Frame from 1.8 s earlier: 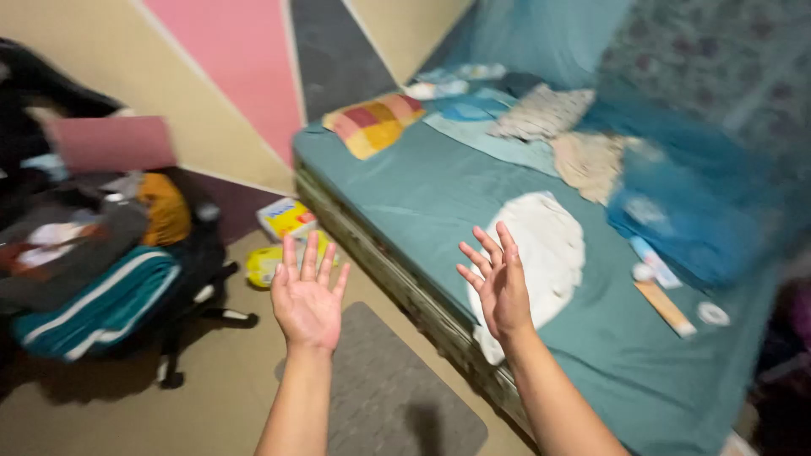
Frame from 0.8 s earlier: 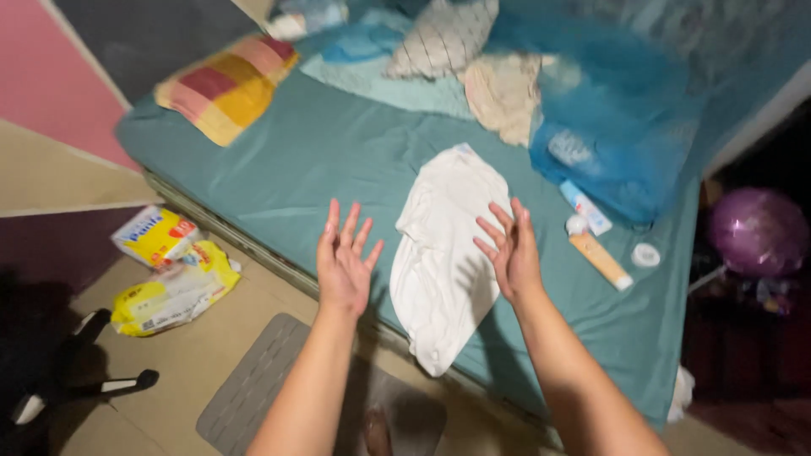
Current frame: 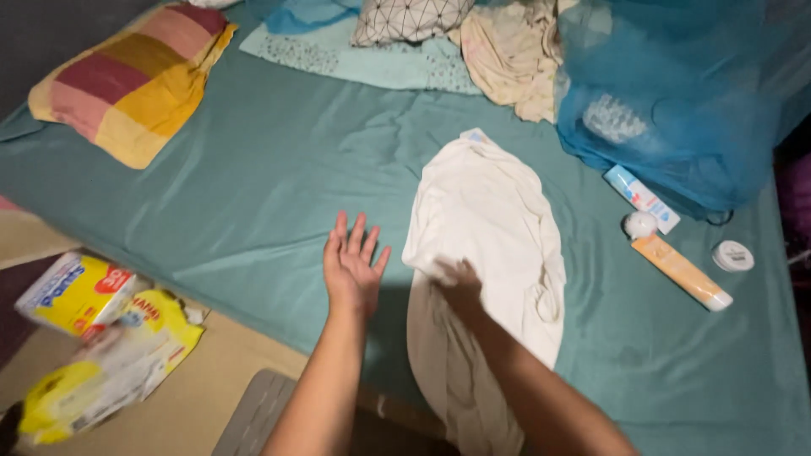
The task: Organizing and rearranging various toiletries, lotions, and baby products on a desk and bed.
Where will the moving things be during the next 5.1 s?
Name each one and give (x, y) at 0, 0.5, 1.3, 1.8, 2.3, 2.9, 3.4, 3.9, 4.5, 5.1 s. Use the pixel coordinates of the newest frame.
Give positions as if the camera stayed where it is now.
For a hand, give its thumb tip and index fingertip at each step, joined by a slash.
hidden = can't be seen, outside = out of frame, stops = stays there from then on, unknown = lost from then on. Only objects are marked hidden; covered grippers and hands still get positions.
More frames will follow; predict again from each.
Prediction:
white hooded baby towel: (488, 272) (482, 309) (529, 414) outside hidden hidden hidden hidden hidden hidden
left hand: (332, 235)/(342, 213) (353, 255)/(369, 248) (429, 338)/(444, 350) (589, 414)/outside unknown
right hand: (429, 275)/(439, 254) (471, 312)/(458, 300) outside/(586, 433) unknown

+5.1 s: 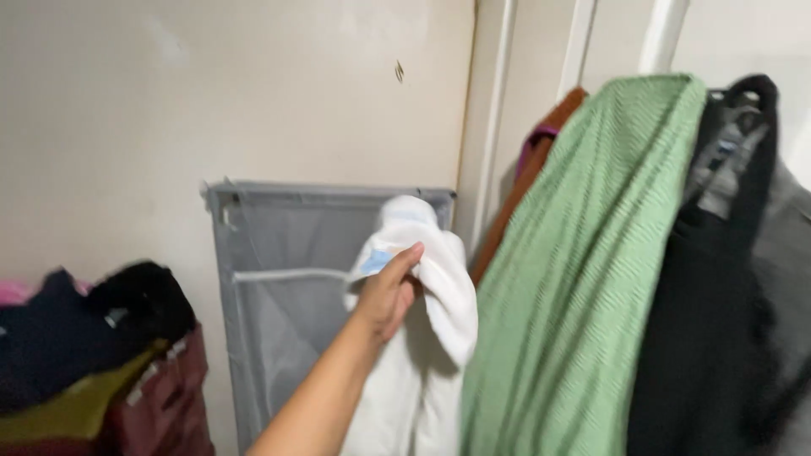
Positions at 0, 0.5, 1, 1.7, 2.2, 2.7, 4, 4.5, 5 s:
white hooded baby towel: (421, 329) (331, 326) (398, 257) (408, 188) (365, 206) (366, 239) outside stops
left hand: (419, 252)/(432, 241) (460, 299)/(471, 323) (410, 158)/(415, 166) (343, 132)/(345, 134) (307, 141)/(305, 138) (322, 259)/(305, 245) outside outside outside

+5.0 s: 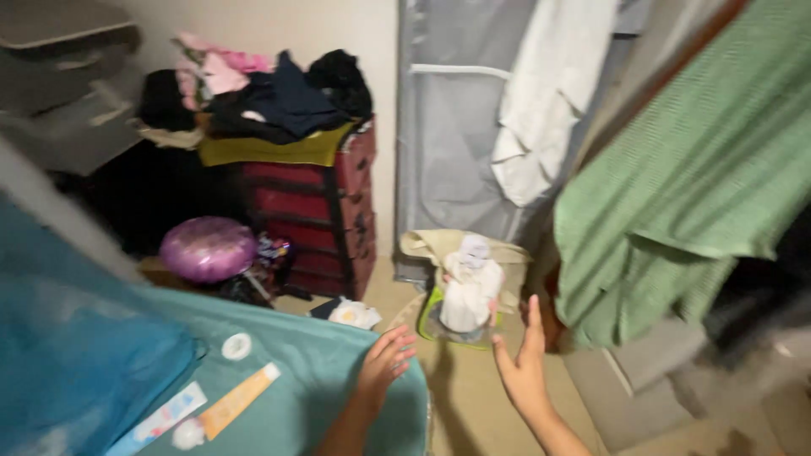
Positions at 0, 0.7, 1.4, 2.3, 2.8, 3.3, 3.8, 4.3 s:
pink and white egg-shaped bottle: (189, 433) (189, 433) (234, 433) outside outside outside outside outside
white lotion tube with blue cap: (158, 419) (158, 419) (158, 419) (208, 409) (255, 405) outside outside outside
orange tube with white cap: (238, 402) (238, 402) (238, 402) (238, 402) (238, 402) (238, 402) (262, 396) (243, 382)
small round white jar: (236, 346) (236, 346) (236, 346) (236, 346) (236, 346) (236, 346) (236, 346) (216, 382)
left hand: (398, 340)/(406, 329) (331, 382)/(335, 365) (267, 413)/(254, 387) (217, 412)/(200, 391) (264, 417)/(262, 392) (343, 443)/(353, 410) (270, 407)/(248, 386) (254, 375)/(243, 359)
right hand: (496, 336)/(536, 299) (414, 424)/(450, 392) (381, 439)/(412, 399) (361, 404)/(370, 386) (403, 421)/(392, 416) (373, 424)/(357, 424) (400, 423)/(381, 424) (404, 449)/(390, 442)

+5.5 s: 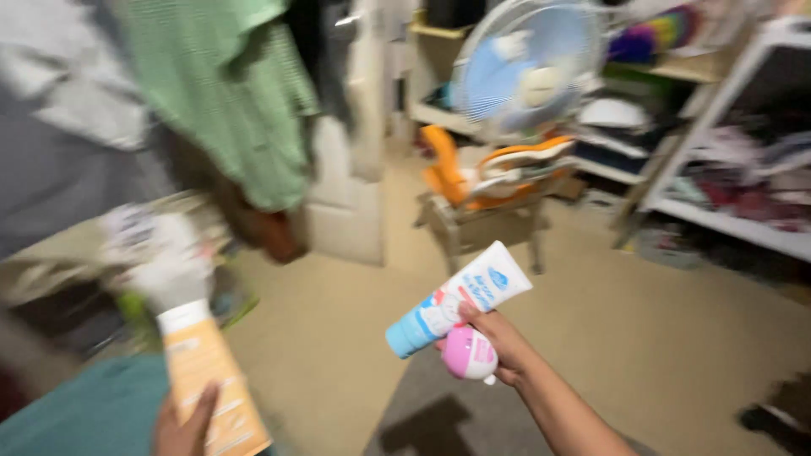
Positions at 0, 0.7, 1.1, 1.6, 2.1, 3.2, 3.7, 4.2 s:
pink and white egg-shaped bottle: (470, 353) (766, 242) (804, 191) (730, 210) (766, 196) hidden hidden hidden
white lotion tube with blue cap: (456, 300) (744, 198) (781, 149) (731, 175) (745, 176) (629, 169) (569, 146) (564, 147)
orange tube with white cap: (213, 383) (645, 173) (753, 111) (752, 127) (712, 139) (663, 170) (612, 156) (613, 158)
left hand: (241, 369)/(234, 365) (596, 213)/(589, 204) (685, 178)/(692, 175) (714, 155)/(713, 159) (679, 168)/(670, 176) (645, 197)/(639, 192) (586, 177)/(578, 168) (585, 179)/(575, 170)
right hand: (461, 299)/(446, 299) (756, 199)/(732, 200) (787, 153)/(766, 155) (722, 177)/(716, 172) (753, 174)/(740, 178) (653, 267)/(660, 267) (589, 281)/(595, 272) unknown

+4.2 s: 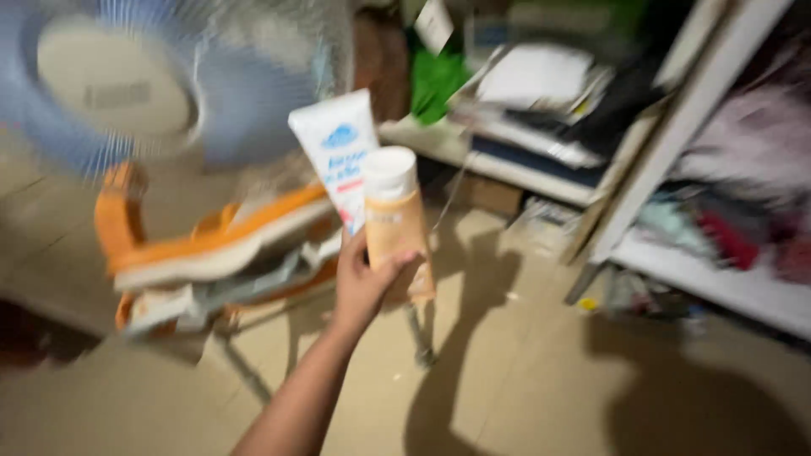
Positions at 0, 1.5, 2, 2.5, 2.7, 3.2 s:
white lotion tube with blue cap: (342, 162) outside outside outside outside outside
orange tube with white cap: (397, 225) outside outside outside outside outside

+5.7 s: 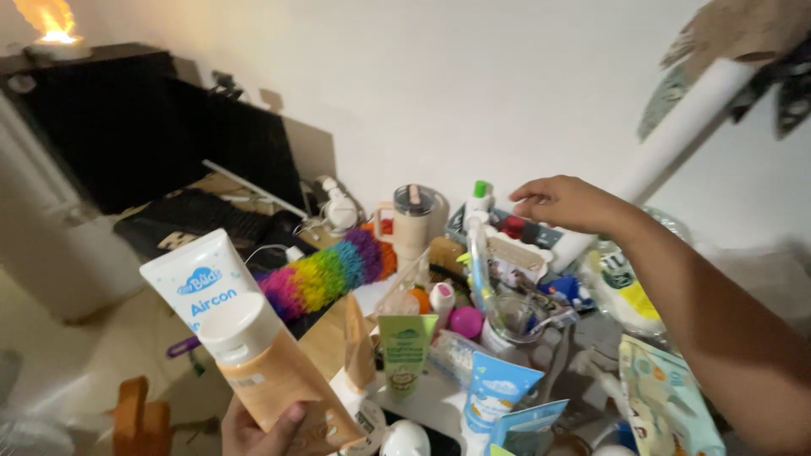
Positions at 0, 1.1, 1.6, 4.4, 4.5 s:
white lotion tube with blue cap: hidden (199, 322) (200, 318) hidden (215, 299)
orange tube with white cap: hidden (280, 393) (280, 387) hidden (291, 376)
blue baby lotion tube: (498, 395) (498, 395) (492, 399) (532, 209) (553, 221)
right hand: (519, 213)/(517, 204) (433, 355)/(436, 337) (491, 356)/(497, 355) (515, 223)/(515, 221) (540, 349)/(507, 334)

